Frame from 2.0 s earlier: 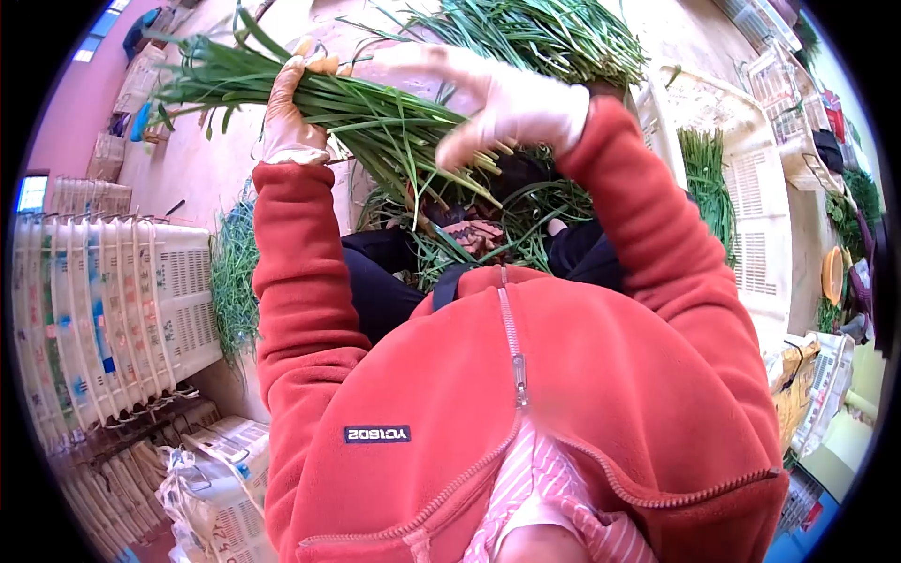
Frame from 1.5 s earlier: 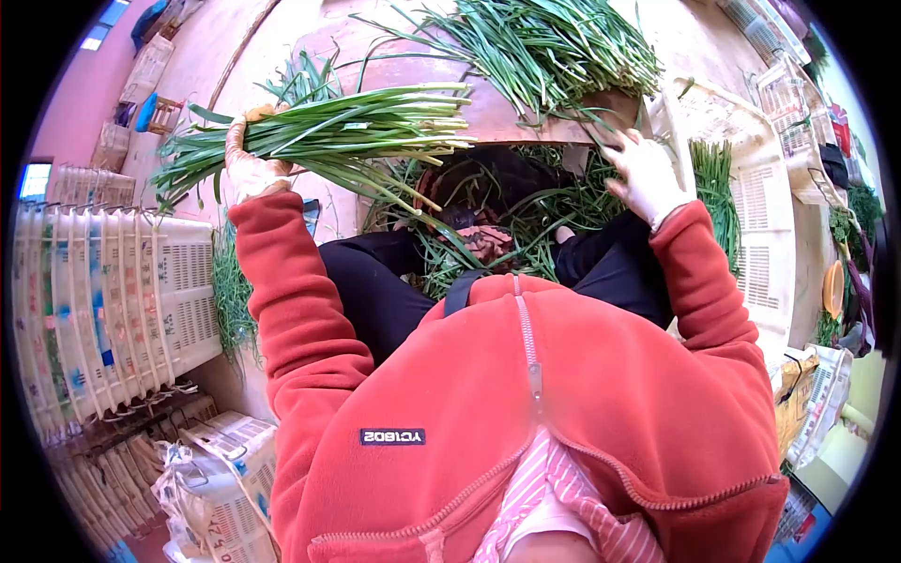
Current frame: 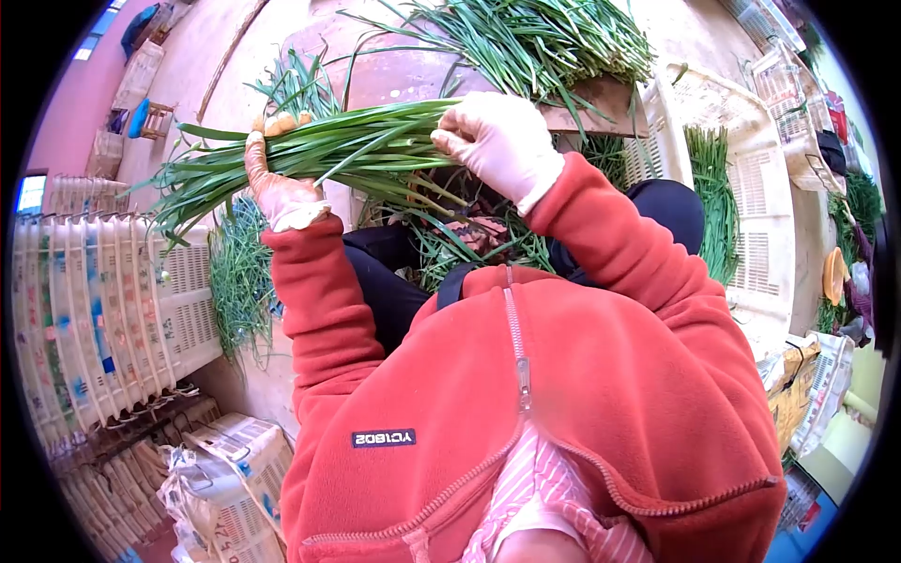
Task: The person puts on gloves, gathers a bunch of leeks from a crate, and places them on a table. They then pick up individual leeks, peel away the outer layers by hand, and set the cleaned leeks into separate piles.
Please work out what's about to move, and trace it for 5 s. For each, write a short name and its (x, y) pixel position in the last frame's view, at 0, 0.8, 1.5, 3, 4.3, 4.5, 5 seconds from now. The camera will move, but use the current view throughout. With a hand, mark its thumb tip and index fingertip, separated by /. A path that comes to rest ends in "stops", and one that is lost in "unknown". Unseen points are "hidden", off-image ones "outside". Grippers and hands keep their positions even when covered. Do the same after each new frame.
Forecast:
large bunch of leeks: (321, 148) (325, 140) (330, 126) (319, 136) (266, 148) (272, 152) (255, 197)
left hand: (252, 136)/(257, 117) (250, 137)/(262, 124) (260, 110)/(267, 90) (252, 114)/(259, 103) (189, 169)/(194, 152) (197, 167)/(200, 152) (186, 201)/(190, 185)
right hand: (439, 142)/(444, 123) (612, 115)/(614, 109) (501, 112)/(498, 96) (547, 132)/(546, 90) (441, 196)/(436, 161) (394, 195)/(394, 211) (491, 175)/(485, 161)

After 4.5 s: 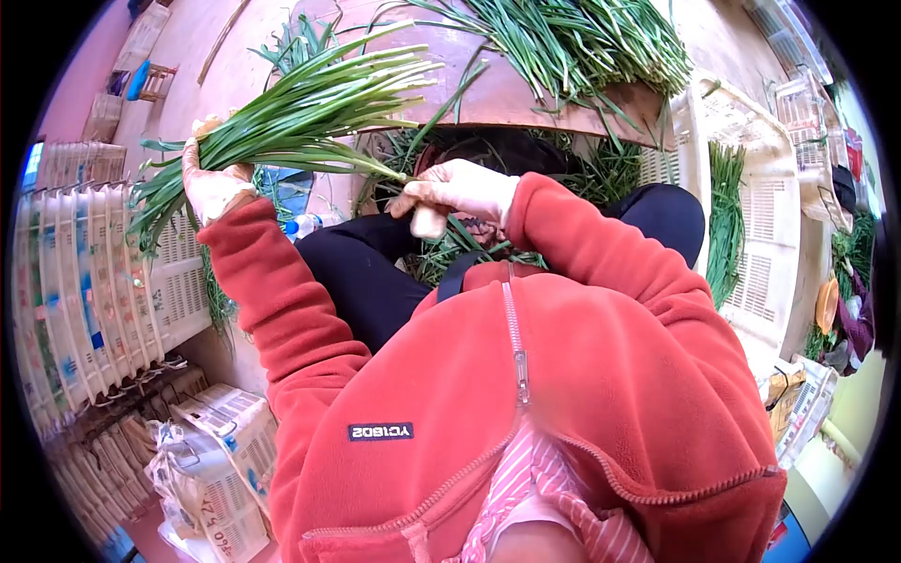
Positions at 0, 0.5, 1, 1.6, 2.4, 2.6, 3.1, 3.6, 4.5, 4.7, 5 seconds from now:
large bunch of leeks: (275, 127) (254, 168) (328, 82) (447, 20) (458, 46) stops
small bunch of thin leeks: (300, 45) (300, 45) (300, 45) (300, 45) (300, 45) (300, 45) (301, 61) (301, 68) (319, 54) stops
loose leek leaf: hidden hidden hidden hidden hidden hidden hidden hidden (668, 41) (718, 92) (644, 165)
left hand: (191, 143)/(195, 125) (178, 179)/(183, 161) (262, 46)/(282, 32) outside (427, 238)/(420, 240) (434, 243)/(433, 212) (364, 91)/(291, 92) (345, 102)/(301, 89) (328, 89)/(299, 72) (401, 138)/(382, 144) (434, 185)/(419, 183)
right hand: (409, 191)/(407, 205) (511, 172)/(506, 156) (495, 26)/(498, 12) (490, 23)/(489, 13) (505, 126)/(495, 102) (521, 185)/(517, 158) (445, 116)/(427, 79) (298, 72)/(278, 33) (674, 102)/(669, 96) (708, 143)/(703, 136) (680, 175)/(684, 166)

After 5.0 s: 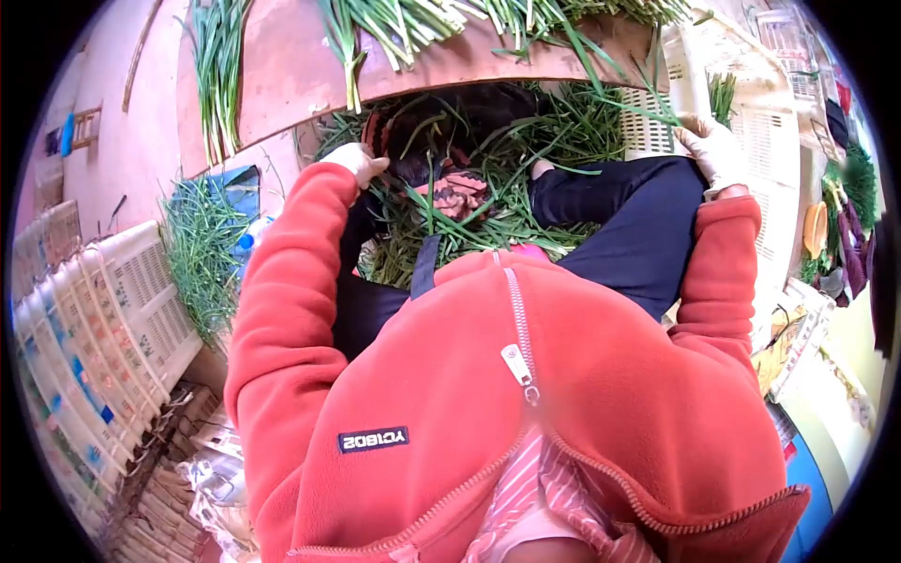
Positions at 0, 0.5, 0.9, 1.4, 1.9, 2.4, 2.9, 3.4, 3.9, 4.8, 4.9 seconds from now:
large bunch of leeks: (387, 21) (387, 21) (387, 21) (387, 21) (387, 21) outside outside outside outside outside outside
dark wiping cloth: hidden (446, 166) (481, 257) (511, 238) (578, 196) outside outside outside (322, 41) (403, 9) (423, 32)
pink and black striped cloth: (456, 193) (429, 180) (445, 157) (448, 141) (450, 128) stops
left hand: (385, 162)/(367, 162) (426, 196)/(407, 181) (450, 293)/(442, 265) (503, 255)/(513, 227) (602, 258)/(613, 153) outside outside outside outside outside outside
right hand: (678, 121)/(681, 110) (671, 122)/(668, 109) (529, 225)/(506, 190) (535, 372)/(530, 369) (539, 239)/(613, 129) outside (464, 3)/outside (411, 2)/outside (375, 49)/(327, 37) (427, 37)/(402, 5) (453, 60)/(424, 35)

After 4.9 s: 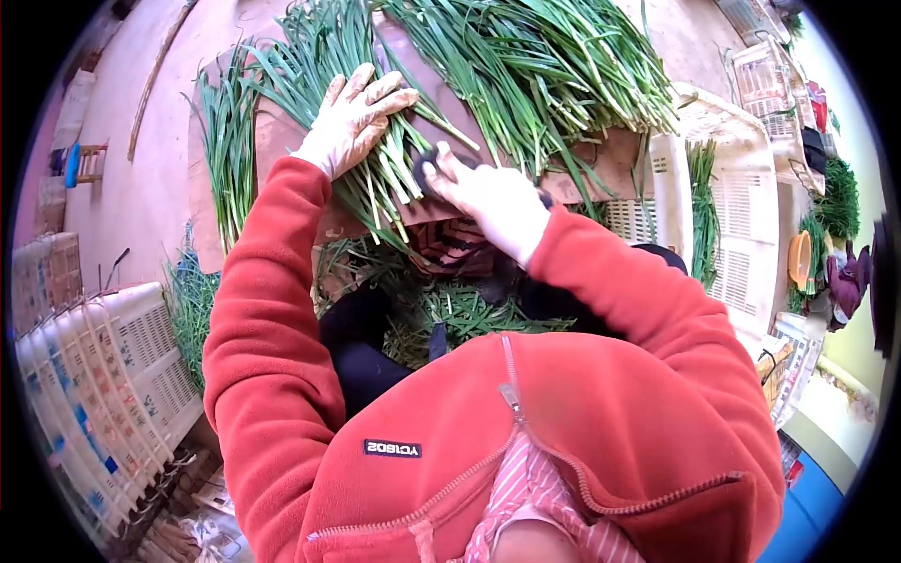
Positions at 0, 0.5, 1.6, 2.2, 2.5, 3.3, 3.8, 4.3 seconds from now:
large bunch of leeks: (345, 91) (362, 85) (353, 110) stops
dark wiping cloth: (434, 169) (462, 147) (516, 201) (489, 252) (491, 264) hidden hidden hidden
single leek: hidden hidden (361, 213) (441, 263) (451, 256) (442, 310) (427, 324) (430, 338)
left hand: (379, 117)/(412, 96) (396, 109)/(424, 86) (328, 240)/(330, 244) (429, 267)/(449, 251) (446, 259)/(458, 245) (418, 300)/(434, 281) (429, 321)/(443, 304) (439, 346)/(449, 321)
right hand: (462, 200)/(435, 171) (468, 163)/(453, 140) (528, 224)/(509, 192) (501, 260)/(478, 230) (483, 285)/(475, 246) (499, 322)/(498, 297) (480, 357)/(477, 328) (481, 344)/(465, 333)

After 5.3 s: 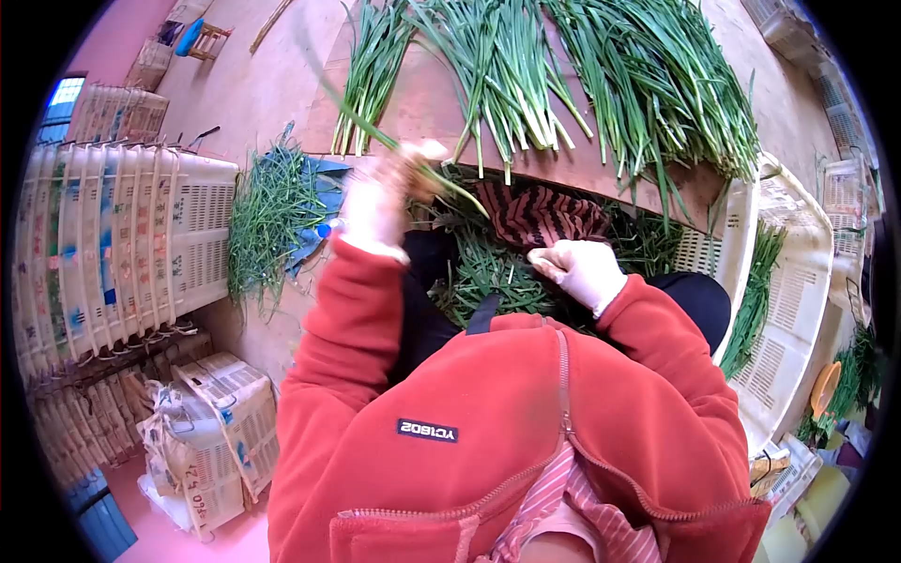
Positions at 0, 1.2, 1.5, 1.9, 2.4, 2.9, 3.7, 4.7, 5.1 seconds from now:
large bunch of leeks: (500, 63) (502, 63) (501, 61) (503, 58) (502, 44) (469, 54) (513, 66) (525, 73) (527, 70)
dark wiping cloth: hidden (521, 158) (529, 113) (577, 150) (601, 163) (615, 154) (561, 100) (521, 143) (493, 123)
left hand: (414, 148)/(432, 148) (535, 88)/(527, 46) (532, 87)/(529, 47) (534, 89)/(528, 48) (580, 111)/(551, 48) (489, 114)/(455, 76) (530, 91)/(546, 59) (513, 85)/(536, 63) (514, 84)/(540, 63)
right hand: (537, 265)/(538, 260) (518, 181)/(516, 167) (526, 150)/(512, 129) (586, 164)/(574, 148) (598, 194)/(587, 171) (612, 181)/(609, 156) (566, 124)/(557, 94) (530, 180)/(491, 152) (496, 166)/(470, 142)

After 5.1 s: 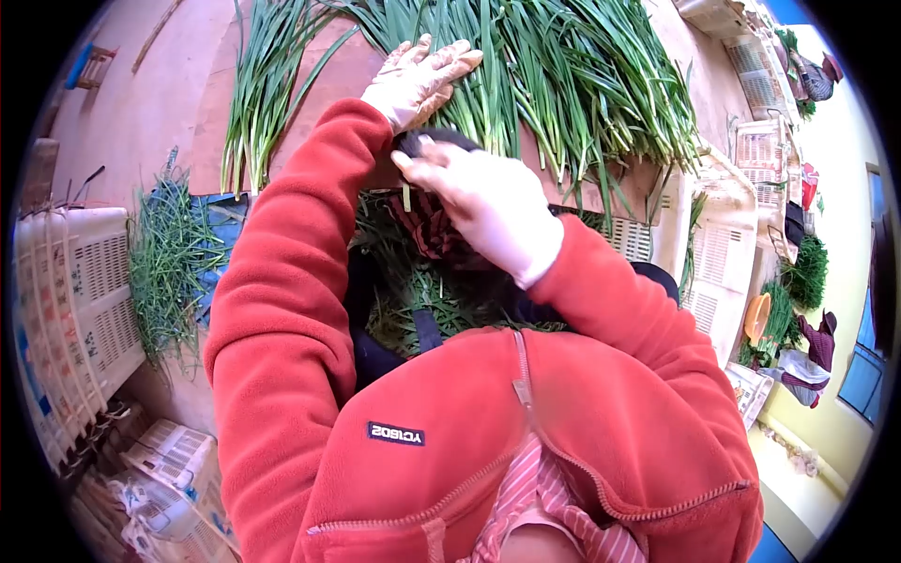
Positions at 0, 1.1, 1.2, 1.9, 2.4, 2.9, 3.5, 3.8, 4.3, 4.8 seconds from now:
large bunch of leeks: (450, 63) (443, 58) (443, 57) (422, 62) (422, 67) (426, 70) (416, 73) (414, 70) (419, 59) (436, 53)
dark wiping cloth: (436, 144) (544, 182) (540, 125) (465, 145) (507, 123) (507, 182) (447, 171) (452, 145) (490, 126) (525, 136)
left hand: (440, 83)/(474, 58) (481, 101)/(482, 85) (471, 103)/(477, 83) (455, 112)/(460, 84) (416, 100)/(456, 87) (449, 124)/(446, 82) (399, 121)/(446, 89) (404, 119)/(448, 87) (457, 110)/(494, 94) (491, 100)/(533, 90)
right hand: (443, 196)/(409, 170) (542, 218)/(524, 190) (525, 169)/(512, 139) (477, 189)/(446, 157) (492, 152)/(485, 134) (505, 221)/(485, 206) (443, 209)/(445, 200) (460, 194)/(434, 159) (481, 177)/(465, 152) (511, 167)/(501, 139)

